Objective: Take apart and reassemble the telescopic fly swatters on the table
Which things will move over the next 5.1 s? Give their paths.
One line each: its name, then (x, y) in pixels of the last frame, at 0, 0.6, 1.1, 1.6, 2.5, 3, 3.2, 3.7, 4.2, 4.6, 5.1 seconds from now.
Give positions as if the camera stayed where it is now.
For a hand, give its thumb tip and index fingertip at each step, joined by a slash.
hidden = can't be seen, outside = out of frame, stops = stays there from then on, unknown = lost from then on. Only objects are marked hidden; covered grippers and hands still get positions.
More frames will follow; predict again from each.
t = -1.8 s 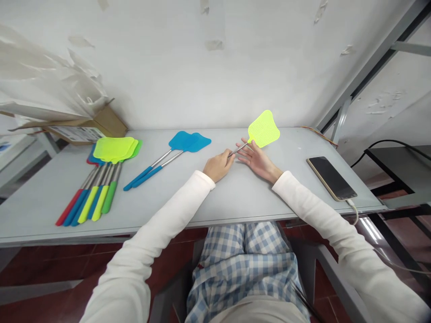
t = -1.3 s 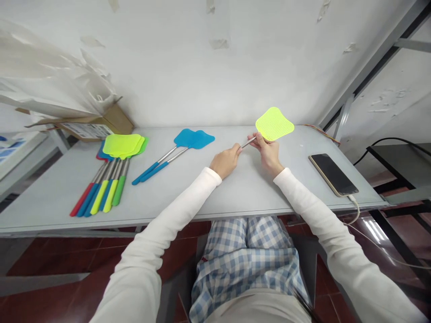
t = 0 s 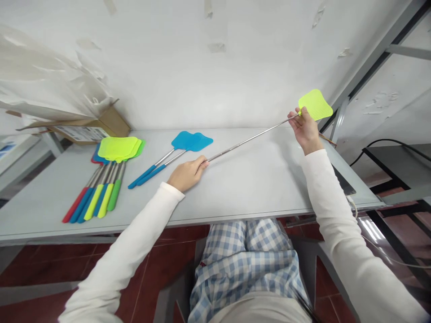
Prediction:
neon yellow fly swatter: (256, 136) (244, 142) (191, 156) (176, 166) (142, 163) (147, 164) (147, 164) (147, 164) (147, 164) (147, 164) (172, 149)
blue fly swatter: (167, 155) (167, 155) (167, 155) (164, 158) (133, 165) (142, 156) stops
blue fly swatter: (176, 158) (176, 158) (176, 158) (171, 160) (143, 163) (148, 160) stops
green fly swatter head: (139, 147) (139, 147) (139, 147) (139, 147) (139, 147) (139, 147) (137, 146) (130, 147) (143, 122) (246, 127) (256, 128)
telescopic metal rod: (121, 171) (121, 171) (121, 171) (121, 171) (121, 171) (121, 171) (122, 169) (100, 158) (115, 151) (231, 157) (245, 156)
green handle grip: (114, 195) (114, 195) (114, 195) (114, 195) (115, 195) (115, 195) (114, 192) (62, 172) (78, 188) (217, 184) (236, 183)
left hand: (206, 164)/(206, 166) (229, 157)/(231, 162) (187, 164)/(187, 164) (169, 179)/(154, 161) (146, 176)/(127, 174) (127, 188)/(119, 194) (127, 185)/(115, 191) (101, 163)/(79, 168) (119, 160)/(105, 169) (228, 179)/(222, 178) (192, 153)/(191, 142)
right hand: (305, 105)/(297, 110) (249, 130)/(239, 139) (238, 159)/(232, 159) (238, 161)/(234, 164) (236, 166)/(232, 170) (236, 167)/(232, 172) (236, 167)/(232, 172) (235, 168)/(232, 172) (233, 169)/(229, 173) (236, 152)/(231, 151) (243, 151)/(243, 152)

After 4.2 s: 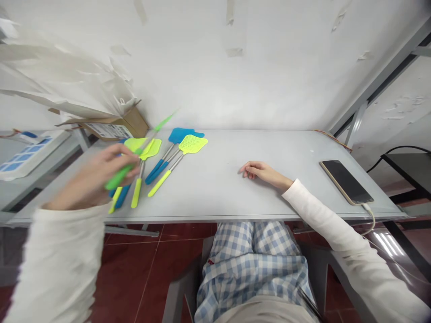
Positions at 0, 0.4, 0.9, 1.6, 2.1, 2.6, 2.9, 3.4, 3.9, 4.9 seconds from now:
neon yellow fly swatter: (178, 161) (178, 161) (188, 147) (166, 158) stops
green fly swatter head: (165, 121) (260, 129) (269, 130) (271, 127) (278, 126) (295, 128) (306, 128) (293, 135) (302, 135) (284, 139)
telescopic metal rod: (143, 146) (245, 157) (258, 157) (253, 147) (255, 145) (261, 143) (256, 139) (247, 142) (251, 142) (253, 147)
green handle grip: (119, 177) (237, 181) (254, 181) (244, 164) hidden hidden hidden (216, 147) (217, 147) (236, 147)
left hand: (143, 155)/(131, 163) (240, 179)/(234, 178) (205, 152)/(204, 141) (245, 147)/(247, 149) (249, 153)/(246, 151) (243, 153)/(240, 153) (229, 147)/(226, 148) (217, 148)/(215, 149) (218, 149)/(216, 149) (239, 153)/(239, 153)
right hand: (244, 169)/(240, 173) (249, 153)/(244, 152) (256, 152)/(255, 153) (250, 142)/(254, 146) (267, 133)/(260, 138) (280, 130)/(279, 135) (289, 128)/(286, 131) (276, 135)/(277, 138) (275, 139)/(275, 138) (268, 138)/(263, 143)

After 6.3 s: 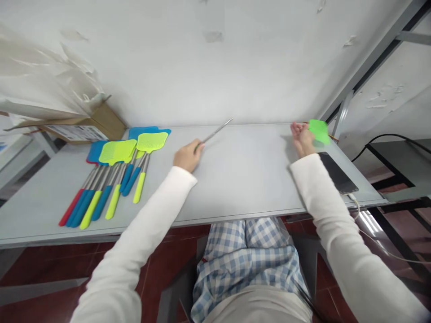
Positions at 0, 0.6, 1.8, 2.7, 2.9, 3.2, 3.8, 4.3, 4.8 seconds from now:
green fly swatter head: (319, 131) (253, 141) (254, 130) (251, 136) (251, 138) (250, 138) (263, 129) (280, 124) (282, 121)
telescopic metal rod: (217, 131) (217, 154) (217, 150) (217, 152) (217, 155) (216, 155) (232, 146) (241, 145) (244, 141)
green handle grip: (196, 149) (193, 162) (184, 165) (181, 166) (181, 167) (179, 168) (192, 166) hidden hidden
left hand: (207, 148)/(205, 150) (202, 161)/(203, 158) (227, 149)/(228, 146) (230, 150)/(229, 148) (230, 150)/(231, 148) (230, 151)/(230, 148) (231, 150)/(233, 138) (231, 154)/(232, 152) (235, 151)/(231, 152)
right hand: (285, 123)/(285, 127) (246, 141)/(241, 155) (254, 135)/(257, 128) (251, 140)/(253, 132) (250, 142)/(251, 138) (248, 144)/(251, 140) (242, 131)/(230, 132) (264, 120)/(258, 133) (269, 117)/(264, 130)

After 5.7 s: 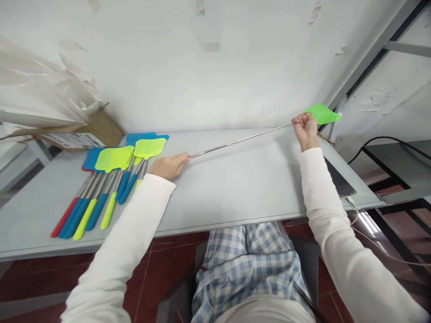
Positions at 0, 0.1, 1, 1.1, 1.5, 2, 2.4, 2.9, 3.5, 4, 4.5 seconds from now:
green fly swatter head: (323, 114) (322, 113) (337, 115) (329, 115) (268, 129) (249, 133) (164, 137) (165, 149) (165, 149) (165, 149) (181, 146)
telescopic metal rod: (241, 140) (241, 140) (254, 139) (252, 138) (235, 148) (227, 152) (157, 159) (159, 169) (159, 169) (159, 169) (166, 166)
green handle grip: hidden hidden (185, 159) (188, 159) (212, 162) (211, 166) (154, 172) (152, 192) (152, 192) (152, 192) (153, 188)
left hand: (191, 160)/(187, 162) (188, 160)/(185, 163) (188, 162)/(183, 165) (191, 163)/(187, 164) (210, 166)/(206, 166) (214, 166)/(212, 165) (154, 178)/(154, 175) (201, 172)/(197, 157) (219, 155)/(218, 146) (201, 146)/(193, 130) (174, 153)/(176, 145)
right hand: (301, 116)/(307, 116) (303, 115)/(309, 116) (328, 120)/(322, 120) (318, 119)/(310, 119) (263, 129)/(255, 138) (240, 135)/(232, 147) (231, 157)/(227, 163) (247, 144)/(243, 146) (253, 147)/(253, 142) stops

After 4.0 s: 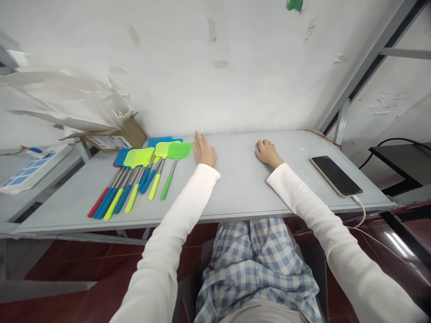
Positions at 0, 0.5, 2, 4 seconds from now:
green fly swatter head: (179, 150) (193, 147) (242, 150) (275, 141)
telescopic metal rod: (173, 167) (180, 164) (218, 160) (213, 159)
green handle grip: (166, 187) (168, 183) (195, 172) (189, 172)
left hand: (210, 148)/(204, 134) (187, 153)/(189, 147) (229, 154)/(230, 150) (224, 156)/(224, 155)
right hand: (257, 149)/(258, 145) (258, 149)/(258, 145) (248, 148)/(250, 148) (281, 139)/(285, 134)

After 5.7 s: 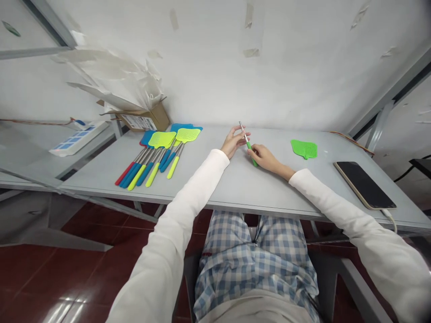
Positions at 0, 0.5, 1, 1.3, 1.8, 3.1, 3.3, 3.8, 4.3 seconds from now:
green fly swatter head: (304, 149) (304, 149) (304, 149) (304, 149) (304, 149) (300, 137) stops
telescopic metal rod: (243, 132) (252, 126) (251, 126) (261, 126) (242, 157) (231, 162) stops
green handle grip: (252, 154) (256, 144) (255, 143) (268, 150) (303, 161) (305, 140) (304, 141) (306, 139) hidden
left hand: (246, 132)/(247, 127) (250, 124)/(254, 129) (258, 110)/(249, 124) (266, 113)/(257, 122) (250, 153)/(249, 139) (231, 152)/(237, 151) (234, 152)/(238, 151) (233, 152)/(237, 148) (234, 153)/(238, 153)

